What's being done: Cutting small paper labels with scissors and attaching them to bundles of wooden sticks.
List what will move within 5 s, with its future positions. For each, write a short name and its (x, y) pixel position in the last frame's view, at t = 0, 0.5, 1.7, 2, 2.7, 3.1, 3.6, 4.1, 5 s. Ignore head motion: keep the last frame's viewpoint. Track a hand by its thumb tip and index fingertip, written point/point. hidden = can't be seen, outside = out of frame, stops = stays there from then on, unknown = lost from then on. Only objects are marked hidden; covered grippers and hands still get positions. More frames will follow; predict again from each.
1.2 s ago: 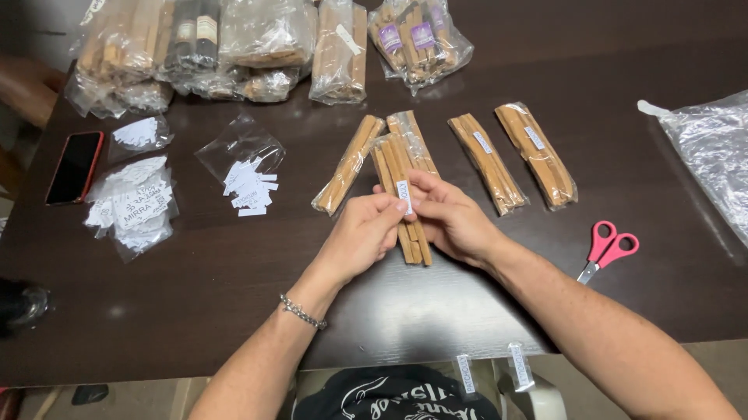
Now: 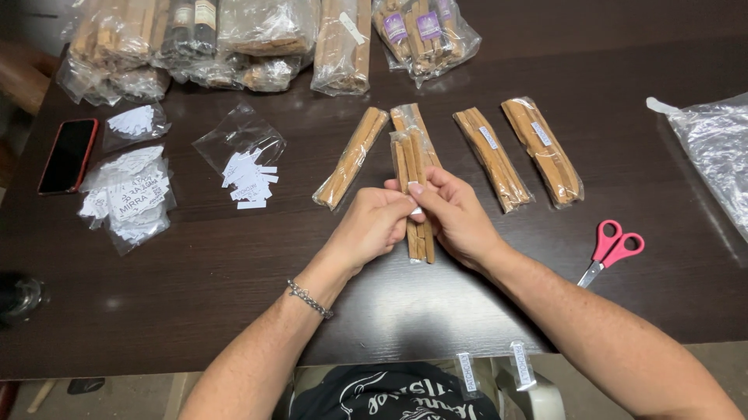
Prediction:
plastic-wrapped bundle of wooden sticks: (414, 196) (430, 185) (407, 208) (411, 210) (410, 199) (417, 190) (493, 140) (522, 151) (522, 151)
plastic-wrapped bundle of wooden sticks: (421, 146) (421, 146) (421, 146) (421, 146) (421, 146) (421, 146) (421, 146) (421, 146) (411, 170)
left hand: (413, 199)/(416, 221) (434, 214)/(418, 257) (412, 189)/(377, 141) (407, 185)/(376, 140) (411, 182)/(379, 135) (381, 166)/(348, 132) (325, 279)/(300, 227) (354, 225)/(367, 194) (423, 197)/(421, 199)
right hand: (410, 182)/(401, 180) (433, 167)/(417, 167) (403, 222)/(398, 154) (413, 201)/(400, 162) (409, 210)/(402, 154) (412, 208)/(406, 147) (494, 127)/(487, 136) (529, 136)/(557, 94) (434, 163)/(410, 173)

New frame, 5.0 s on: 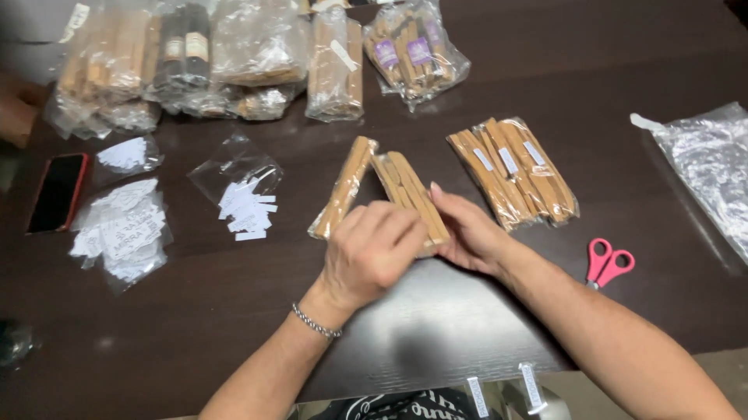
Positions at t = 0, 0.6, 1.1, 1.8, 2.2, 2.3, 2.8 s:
plastic-wrapped bundle of wooden sticks: (410, 201) (432, 189) (432, 187) (412, 201) stops
small white paper label with clear tape: (478, 397) (478, 397) outside (420, 201) stops
left hand: (426, 231)/(422, 231) outside outside (417, 216)/(425, 230) (412, 214)/(422, 230) (412, 214)/(422, 229) (415, 207)/(414, 232)
right hand: (431, 190)/(406, 199) (432, 196)/(423, 184) (431, 197)/(423, 183) (426, 207)/(407, 191) (429, 208)/(409, 194) (429, 208)/(410, 193) (428, 210)/(412, 200)

